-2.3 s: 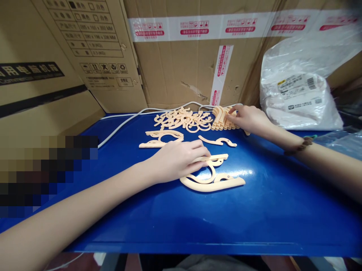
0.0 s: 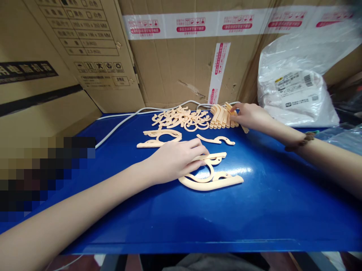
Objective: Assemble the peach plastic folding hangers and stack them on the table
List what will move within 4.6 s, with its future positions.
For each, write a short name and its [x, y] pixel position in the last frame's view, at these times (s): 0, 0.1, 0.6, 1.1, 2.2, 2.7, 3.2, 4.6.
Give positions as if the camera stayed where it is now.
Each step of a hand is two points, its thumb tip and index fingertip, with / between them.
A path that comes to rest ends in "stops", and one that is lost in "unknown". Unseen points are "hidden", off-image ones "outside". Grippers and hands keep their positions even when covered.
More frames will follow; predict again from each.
curved peach hanger arm: [235, 115] [235, 115] [211, 114] [209, 139] [211, 152] stops
curved peach hanger arm: [232, 114] [232, 114] [211, 110] [209, 136] [211, 148] [211, 149] [211, 149] [214, 141]
left hand: [205, 161]/[206, 159] [205, 161]/[206, 159] [212, 161]/[214, 153] [200, 140]/[198, 136] [199, 154]/[200, 150] [199, 155]/[199, 151] [199, 155]/[199, 151] [200, 155]/[201, 144]
right hand: [230, 117]/[232, 113] [231, 115]/[233, 111] [226, 128]/[217, 123] [222, 150]/[210, 145] [219, 154]/[214, 148] [218, 154]/[214, 148] [218, 152]/[215, 147] [223, 142]/[220, 143]

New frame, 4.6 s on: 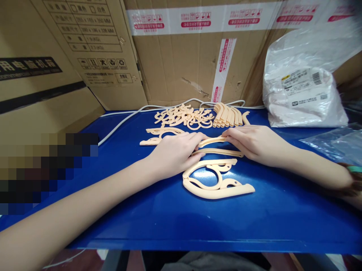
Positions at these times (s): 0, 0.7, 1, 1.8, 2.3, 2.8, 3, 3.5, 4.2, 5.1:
curved peach hanger arm: [218, 139] [225, 133] [224, 138] [223, 145] [223, 145] [222, 145] [223, 145] [223, 146] stops
small S-shaped peach hanger clip: hidden hidden hidden hidden hidden hidden [171, 121] [176, 125] [188, 128] [188, 128]
left hand: [204, 153]/[205, 143] [193, 131]/[191, 123] [186, 128]/[184, 126] [180, 125]/[177, 124] [181, 126]/[175, 127] [180, 124]/[175, 131] [180, 125]/[176, 132] [185, 126]/[179, 122] [203, 146]/[195, 131] [202, 146]/[195, 132]
right hand: [228, 141]/[225, 142] [230, 135]/[231, 136] [228, 139]/[231, 141] [225, 145]/[227, 146] [224, 145]/[227, 147] [224, 146]/[227, 147] [224, 146]/[226, 148] [224, 146]/[225, 147] [223, 146]/[221, 143] [223, 146]/[221, 144]

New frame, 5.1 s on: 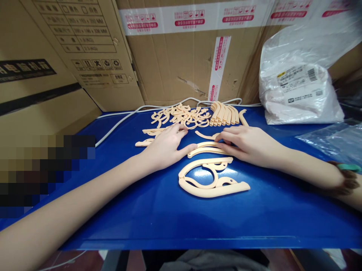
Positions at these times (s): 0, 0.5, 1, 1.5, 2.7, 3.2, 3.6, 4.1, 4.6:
folded peach plastic hanger: [213, 178] [213, 178] [213, 178] [213, 178] [214, 177] [218, 171] [198, 131] [205, 130] [205, 145]
small S-shaped peach hanger clip: [184, 128] [184, 128] [190, 127] [212, 135] [215, 128] [217, 136] stops
left hand: [197, 145]/[191, 132] [197, 145]/[190, 131] [197, 143]/[195, 128] [202, 157]/[209, 143] [223, 204]/[205, 165] [219, 195]/[221, 152] [202, 126]/[206, 127] [206, 128]/[198, 123] [216, 172]/[221, 127]
right hand: [219, 145]/[217, 143] [218, 146]/[216, 145] [221, 139]/[220, 139] [222, 138]/[216, 127] [225, 131]/[223, 132] [225, 133]/[220, 128] [221, 156]/[217, 132] [223, 152]/[220, 154] [217, 148]/[216, 154]

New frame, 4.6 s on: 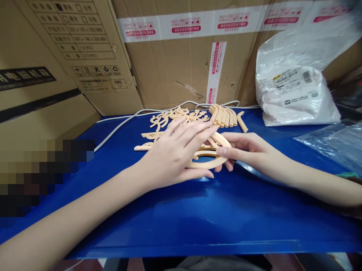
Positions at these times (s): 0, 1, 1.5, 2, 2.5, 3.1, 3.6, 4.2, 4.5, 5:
folded peach plastic hanger: [203, 148] [148, 125] [155, 133] [158, 135] stops
small S-shaped peach hanger clip: [213, 140] [213, 140] [213, 140] [212, 132] [210, 139] [209, 140] [209, 139] [209, 140] [203, 132] [176, 101]
left hand: [214, 175]/[218, 131] [164, 136]/[162, 116] [169, 145]/[169, 125] [172, 147]/[173, 127] [173, 148]/[174, 129] [154, 145]/[155, 110] [147, 148]/[148, 121] [149, 148]/[149, 122] [151, 146]/[152, 115] [199, 172]/[204, 152]
right hand: [214, 152]/[214, 158] [228, 143]/[223, 141] [228, 140]/[226, 143] [228, 133]/[223, 135] [224, 136]/[219, 138] [225, 136]/[219, 138] [224, 138]/[219, 138] [225, 137]/[218, 138] [217, 136]/[215, 138] [182, 109]/[180, 105]

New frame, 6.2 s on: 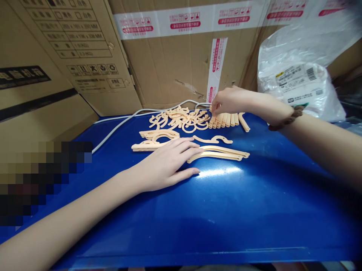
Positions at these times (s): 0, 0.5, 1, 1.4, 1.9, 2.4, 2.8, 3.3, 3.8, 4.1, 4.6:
peach plastic hanger hook: hidden hidden [200, 121] [200, 121] [200, 119] [200, 115] [200, 112] [202, 104] [199, 100] [196, 98] [197, 114]
left hand: [199, 173]/[206, 153] [199, 172]/[206, 154] [200, 172]/[206, 154] [199, 172]/[205, 153] [199, 172]/[205, 154] [199, 173]/[205, 155] [199, 173]/[205, 154] [199, 172]/[207, 154] [200, 172]/[206, 154] [199, 171]/[206, 149] [193, 124]/[191, 116]
right hand: [213, 114]/[213, 113] [202, 121]/[209, 118] [202, 119]/[206, 117] [202, 117]/[203, 119] [201, 114]/[204, 115] [202, 112]/[203, 113] [203, 108]/[204, 111] [208, 94]/[203, 95] [205, 93]/[201, 96] [202, 92]/[204, 90] [199, 107]/[209, 104]

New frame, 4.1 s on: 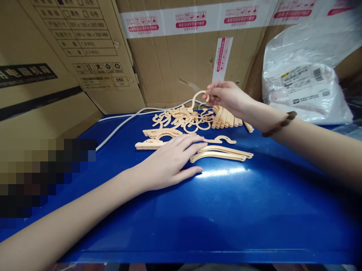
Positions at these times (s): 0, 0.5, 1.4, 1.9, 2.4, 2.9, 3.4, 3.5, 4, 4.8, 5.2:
curved peach hanger arm: [218, 154] [218, 154] [218, 154] [218, 154] [218, 154] [218, 154] [228, 162] [230, 163] [232, 167] [184, 164] [197, 146]
peach plastic hanger hook: [201, 98] [204, 112] [216, 144] [212, 134] [217, 133] [217, 135] [218, 134] [218, 135] [221, 132] [223, 128] [222, 131]
left hand: [203, 170]/[211, 148] [199, 123]/[196, 115] [213, 158]/[202, 157] [201, 151]/[198, 156] [209, 156]/[206, 161] [204, 157]/[193, 153] [205, 152]/[201, 152] [209, 152]/[204, 151] [213, 147]/[208, 147] [203, 124]/[202, 140] [212, 145]/[195, 165]
right hand: [207, 91]/[209, 89] [206, 105]/[217, 103] [226, 129]/[227, 132] [225, 130]/[223, 119] [215, 141]/[218, 150] [215, 139]/[221, 150] [216, 140]/[219, 147] [216, 139]/[218, 148] [218, 135]/[221, 147] [221, 129]/[226, 145] [219, 135]/[225, 149]

